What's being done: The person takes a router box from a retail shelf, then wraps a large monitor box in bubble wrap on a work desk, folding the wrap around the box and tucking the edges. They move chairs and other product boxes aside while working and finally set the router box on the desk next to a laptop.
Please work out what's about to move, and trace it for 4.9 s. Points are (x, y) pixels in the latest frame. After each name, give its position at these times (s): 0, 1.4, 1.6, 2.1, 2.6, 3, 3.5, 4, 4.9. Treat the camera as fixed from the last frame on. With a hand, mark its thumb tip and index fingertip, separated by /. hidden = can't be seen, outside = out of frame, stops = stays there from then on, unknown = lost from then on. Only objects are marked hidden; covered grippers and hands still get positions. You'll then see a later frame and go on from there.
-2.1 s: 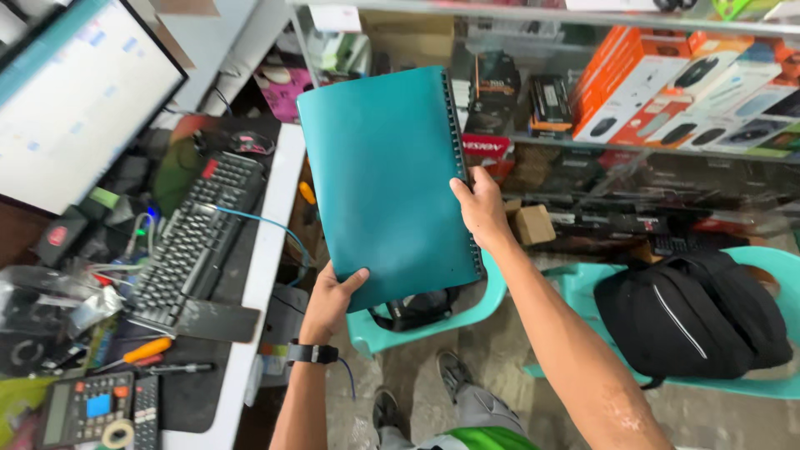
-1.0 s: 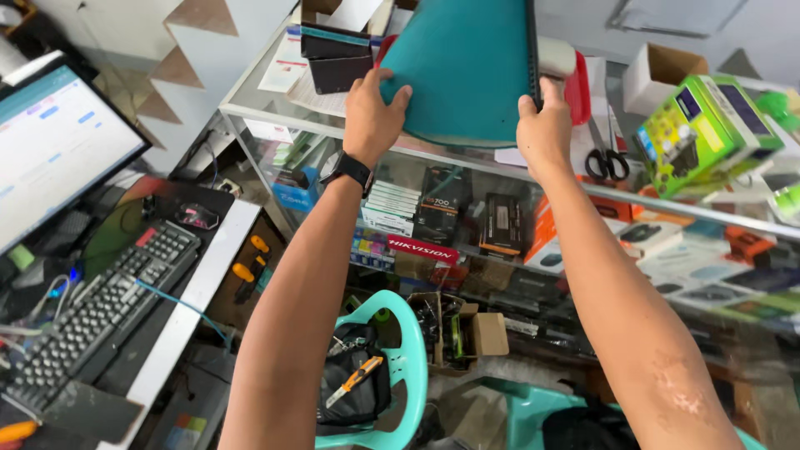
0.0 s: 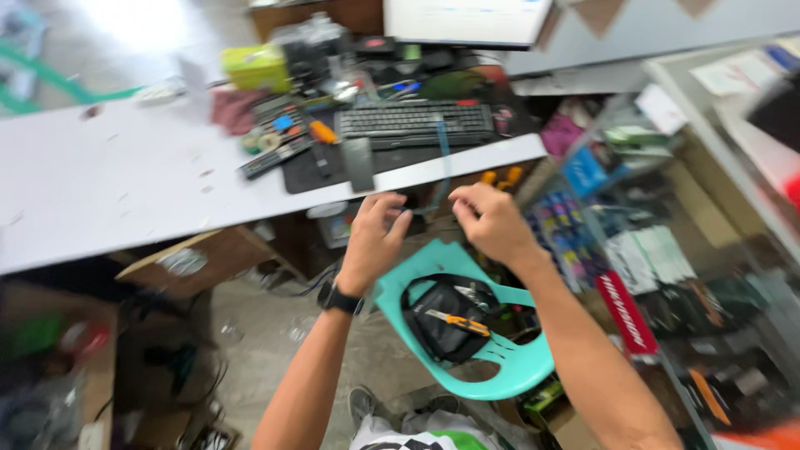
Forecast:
white Viewpoint monitor box: hidden outside outside outside outside outside outside (93, 429) (166, 131)
bubble wrap sheet: hidden outside outside outside outside outside outside outside (73, 386)
left hand: (407, 216)/(403, 201) outside outside outside outside outside outside outside outside
right hand: (457, 208)/(455, 199) outside outside outside outside outside outside (104, 418)/(98, 399) (122, 55)/(126, 38)

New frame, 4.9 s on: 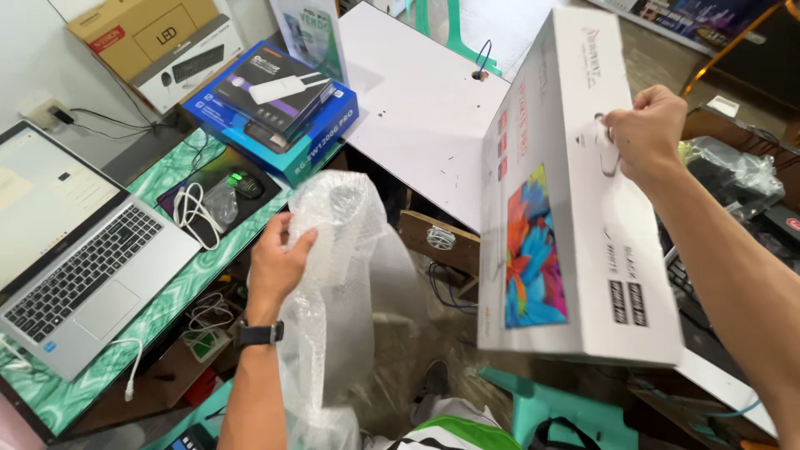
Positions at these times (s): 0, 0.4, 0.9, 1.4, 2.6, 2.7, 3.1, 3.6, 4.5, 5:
white Viewpoint monitor box: (578, 194) (592, 167) (594, 180) (617, 182) stops
bubble wrap sheet: (344, 294) (360, 241) (402, 193) (449, 142) (457, 159) stops
Piso WiFi Vendo acrylic sign stand: (310, 35) (310, 35) (310, 35) (310, 35) (310, 35) (310, 35) (310, 35) (310, 35) (320, 35) (314, 17)
left hand: (313, 232)/(291, 216) (315, 171)/(310, 153) (382, 131)/(377, 113) (408, 25)/outside (248, 103)/(248, 102) (231, 128)/(231, 126) (251, 186)/(241, 177) (242, 188)/(234, 188) (221, 185)/(206, 175) (201, 145)/(184, 129)
right hand: (609, 114)/(636, 110) (641, 78)/(663, 74) (595, 96)/(635, 66) (446, 61)/(468, 16) (360, 88)/(373, 97) (353, 111)/(364, 105) (355, 136)/(353, 108) (346, 139)/(344, 114) (355, 95)/(366, 83) (359, 48)/(355, 44)

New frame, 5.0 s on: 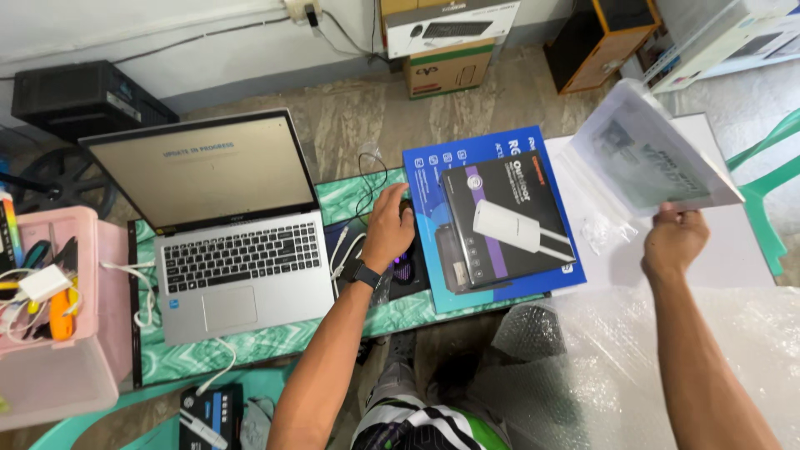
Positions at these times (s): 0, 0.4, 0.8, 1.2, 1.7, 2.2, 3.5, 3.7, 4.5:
bubble wrap sheet: (625, 369) (625, 369) (625, 369) (625, 369) (625, 369) (715, 410) (683, 303) (709, 296) (698, 281)
Piso WiFi Vendo acrylic sign stand: (650, 156) (556, 113) (494, 117) (473, 113) stops
left hand: (409, 209)/(406, 182) (433, 152)/(416, 105) (435, 165)/(433, 154) (404, 159)/(387, 115) (608, 267)/(625, 247) (730, 425)/(781, 335) (697, 217)/(763, 169) (692, 177)/(744, 149) (672, 328)/(720, 310)
right hand: (665, 204)/(664, 197) (610, 131)/(604, 121) (539, 130)/(535, 125) (617, 176)/(643, 153) (752, 412)/outside outside outside outside (779, 377)/(778, 385)

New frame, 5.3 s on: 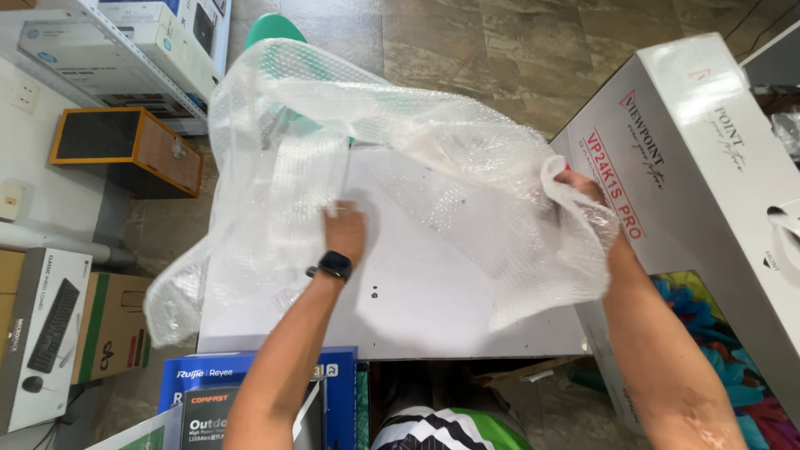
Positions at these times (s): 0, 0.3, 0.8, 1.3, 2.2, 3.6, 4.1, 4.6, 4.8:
bubble wrap sheet: (381, 175) (397, 182) (369, 222) (371, 213) (323, 208) (348, 226) (346, 250) (386, 266) (390, 272)
left hand: (361, 226)/(361, 211) (433, 248)/(453, 213) (370, 297)/(367, 298) (404, 277)/(400, 274) (127, 215)/(85, 211) (296, 252)/(291, 254) (310, 232)/(313, 233) (409, 161)/(406, 164) (427, 164)/(411, 150)
right hand: (544, 174)/(543, 167) (541, 192)/(539, 188) (469, 236)/(495, 199) (426, 221)/(435, 210) (498, 207)/(493, 195) (461, 217)/(460, 201) (412, 272)/(403, 237) (427, 324)/(432, 318) (432, 315)/(436, 318)

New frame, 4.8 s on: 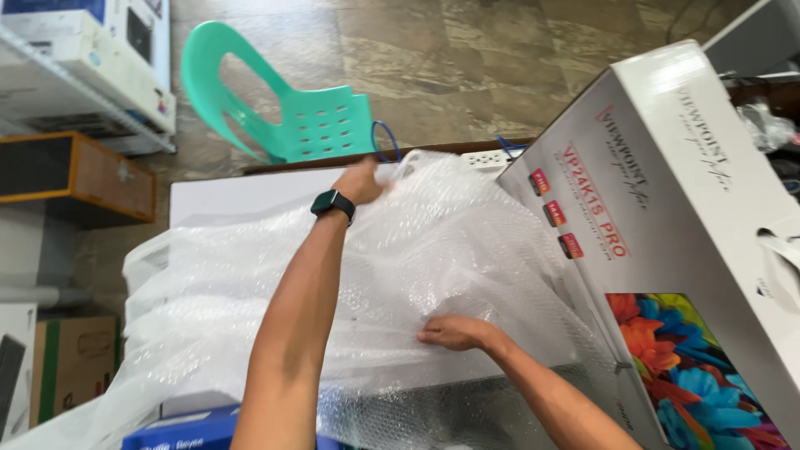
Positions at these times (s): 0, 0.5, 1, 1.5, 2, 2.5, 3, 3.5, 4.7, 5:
white Viewpoint monitor box: (662, 244) (662, 244) (662, 244) (662, 244) (662, 244) (662, 244) (662, 244) (751, 316) outside outside
bubble wrap sheet: (369, 294) (377, 262) (349, 273) (348, 278) (363, 268) (359, 269) (363, 280) (409, 315) outside outside
left hand: (397, 179)/(378, 165) (411, 132)/(396, 90) (429, 299)/(416, 242) (421, 319)/(412, 251) (431, 308)/(417, 244) (432, 306)/(417, 242) (453, 273)/(446, 260) (539, 283)/(534, 263) outside outside
right hand: (417, 339)/(421, 338) (442, 330)/(445, 327) (495, 214)/(499, 215) (505, 183)/(504, 190) (506, 220)/(510, 205) (504, 262)/(513, 238) (661, 234)/(705, 202) (752, 249)/(799, 250) outside outside

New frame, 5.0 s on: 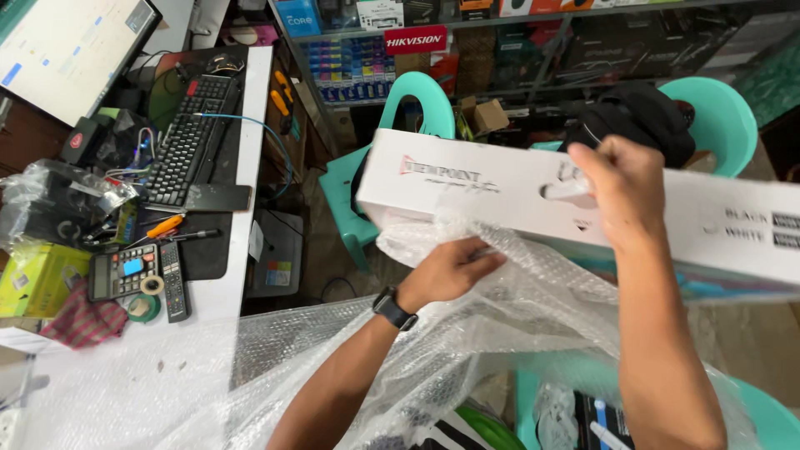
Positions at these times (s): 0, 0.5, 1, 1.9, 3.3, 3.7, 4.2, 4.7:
white Viewpoint monitor box: (581, 206) (572, 145) (579, 99) (585, 131) (573, 193) (677, 262) (769, 273) (751, 300)
bubble wrap sheet: (438, 337) (457, 240) (469, 184) (561, 200) (632, 225) (734, 254) outside (782, 309)
left hand: (497, 262)/(490, 259) (535, 213)/(568, 171) (569, 115)/(590, 89) (589, 150)/(584, 124) (612, 309)/(574, 329) (718, 294)/(669, 294) outside/(799, 330) outside/(786, 356)
right hand: (575, 151)/(599, 180) (579, 112)/(593, 129) (560, 71)/(570, 90) (548, 120)/(548, 127) (652, 199)/(599, 194) (745, 249)/(689, 242) (741, 283)/(700, 282) (738, 306)/(717, 318)

